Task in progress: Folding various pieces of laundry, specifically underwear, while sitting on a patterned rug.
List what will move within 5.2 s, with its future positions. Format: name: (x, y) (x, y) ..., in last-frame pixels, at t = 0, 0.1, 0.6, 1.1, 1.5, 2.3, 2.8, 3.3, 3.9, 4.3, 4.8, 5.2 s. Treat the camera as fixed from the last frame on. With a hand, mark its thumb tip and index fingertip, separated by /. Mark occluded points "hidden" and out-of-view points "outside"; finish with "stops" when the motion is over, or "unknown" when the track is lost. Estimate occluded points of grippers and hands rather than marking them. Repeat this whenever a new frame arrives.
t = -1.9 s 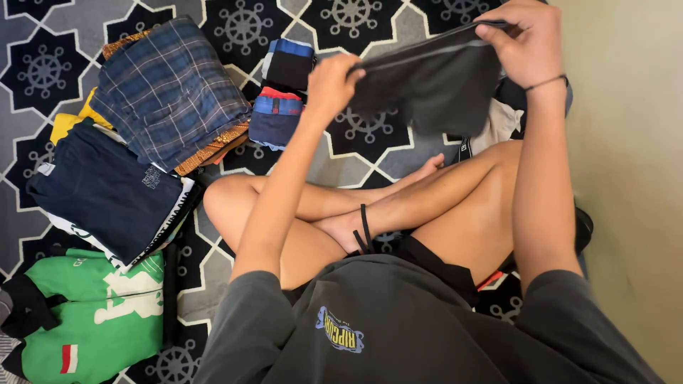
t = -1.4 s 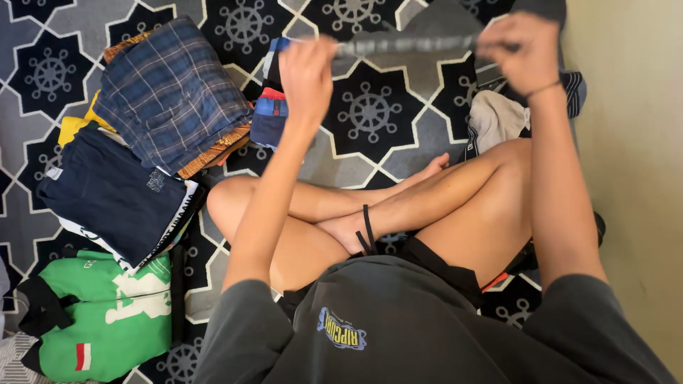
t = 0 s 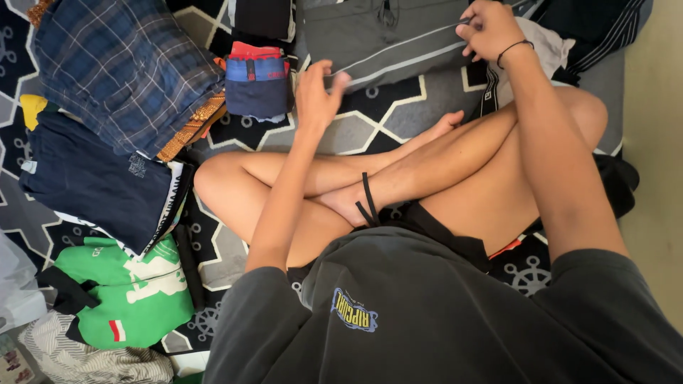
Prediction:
dark gray boxer briefs with striped waistband: (390, 43) (387, 40) (386, 41) (399, 31) (392, 32) (385, 37) (400, 31) (402, 32) (388, 43) (390, 40) outside outside
left hand: (333, 71)/(327, 70) (356, 92)/(332, 65) (342, 86)/(332, 78) (329, 12)/(315, 8) (319, 4)/outside (383, 45)/(376, 15) (380, 32)/(370, 5) (408, 28)/outside (371, 37)/outside (375, 25)/outside outside outside
right hand: (459, 30)/(462, 25) (460, 27)/(463, 22) (462, 20)/(465, 13) outside/(474, 1) outside/(471, 3) (398, 44)/(410, 10) (421, 44)/(439, 7) (393, 65)/(407, 68) (399, 61)/(396, 63) (417, 39)/(422, 47) outside outside

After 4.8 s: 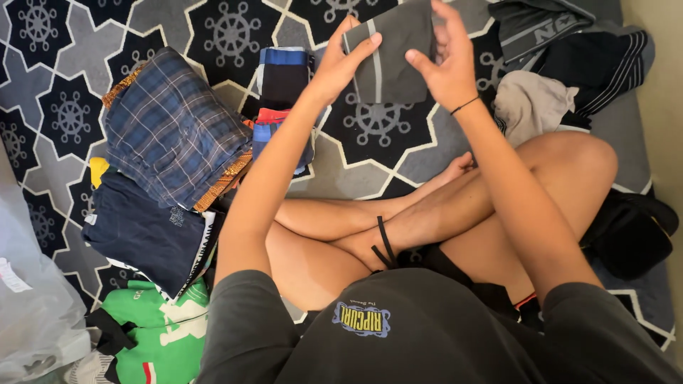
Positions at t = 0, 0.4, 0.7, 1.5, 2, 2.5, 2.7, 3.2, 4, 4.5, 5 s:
dark gray boxer briefs with striped waistband: (391, 55) (390, 49) (377, 102) (372, 103) (372, 105) (365, 107) (365, 99) (376, 109) (280, 83) (295, 67) (281, 79)
dark gray Areston boxer briefs: (539, 29) (539, 29) (539, 29) (539, 29) (539, 29) (539, 29) (539, 29) (539, 29) (539, 29) (552, 23) (511, 78)
left hand: (379, 40)/(364, 44) (377, 46)/(358, 41) (380, 135)/(363, 125) (360, 112)/(345, 109) (343, 97)/(346, 104) (345, 98)/(328, 94) (361, 113)/(347, 101) (346, 127)/(357, 124) (272, 67)/(256, 40) (307, 59)/(291, 29) (397, 55)/(388, 16)
right hand: (409, 57)/(431, 4) (402, 55)/(413, 13) (403, 130)/(399, 113) (387, 102)/(394, 95) (392, 91)/(394, 88) (382, 93)/(382, 68) (374, 115)/(365, 88) (378, 108)/(373, 99) (384, 103)/(379, 96) (457, 32)/(472, 18) unknown

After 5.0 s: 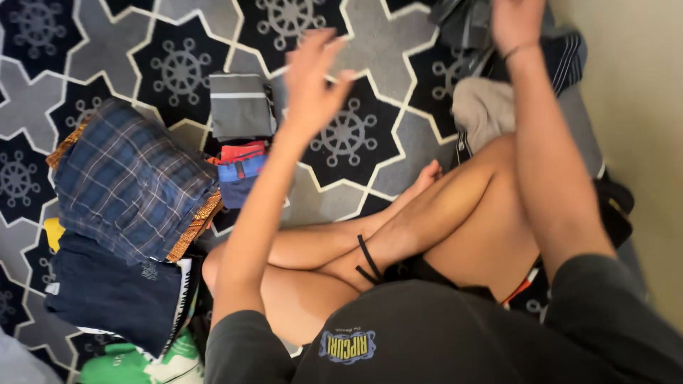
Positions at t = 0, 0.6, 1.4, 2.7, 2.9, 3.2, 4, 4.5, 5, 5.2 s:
dark gray Areston boxer briefs: (464, 88) (408, 186) (368, 149) (359, 136) (360, 130) (367, 134) (354, 124) (332, 141) (334, 138) (330, 111)
left hand: (351, 76)/(337, 38) (310, 108)/(320, 92) (277, 155)/(245, 151) (324, 188)/(320, 180) (356, 160)/(357, 135) (367, 152)/(367, 131) (373, 97)/(368, 81) (324, 130)/(322, 90) (319, 114)/(311, 104) (314, 86)/(307, 83)

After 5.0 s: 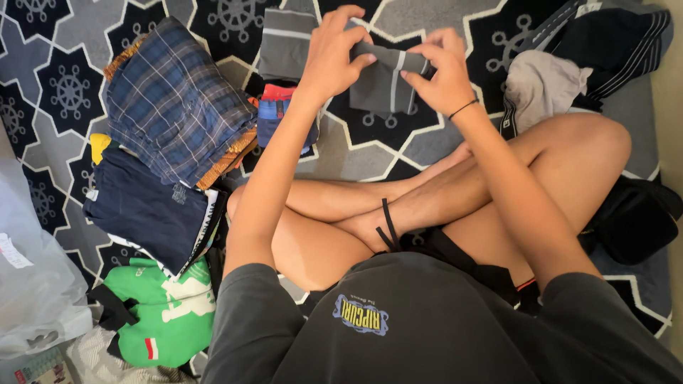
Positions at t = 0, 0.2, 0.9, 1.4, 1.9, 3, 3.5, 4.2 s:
dark gray Areston boxer briefs: (384, 79) (384, 50) (387, 95) (387, 87) (394, 87) (370, 102) (281, 40) (289, 52)
left hand: (371, 56)/(366, 43) (372, 26)/(364, 25) (367, 117)/(370, 113) (367, 80)/(355, 69) (404, 112)/(390, 76) (360, 91)/(351, 72) (278, 21)/(272, 4) (320, 34)/(290, 9)
right hand: (406, 75)/(411, 51) (412, 43)/(416, 29) (414, 127)/(414, 111) (405, 80)/(417, 60) (416, 76)/(424, 59) (390, 78)/(383, 72) (390, 82)/(388, 70) (387, 87)/(389, 71)

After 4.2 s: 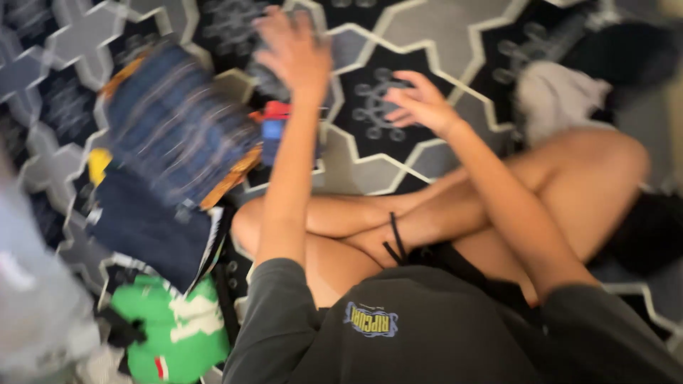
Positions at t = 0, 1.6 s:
dark gray Areston boxer briefs: (293, 59) (324, 73)
light beige underwear with black waistband: (557, 99) (574, 95)
left hand: (324, 40)/(294, 14) (349, 131)/(333, 112)
right hand: (395, 94)/(396, 77) (574, 106)/(595, 92)

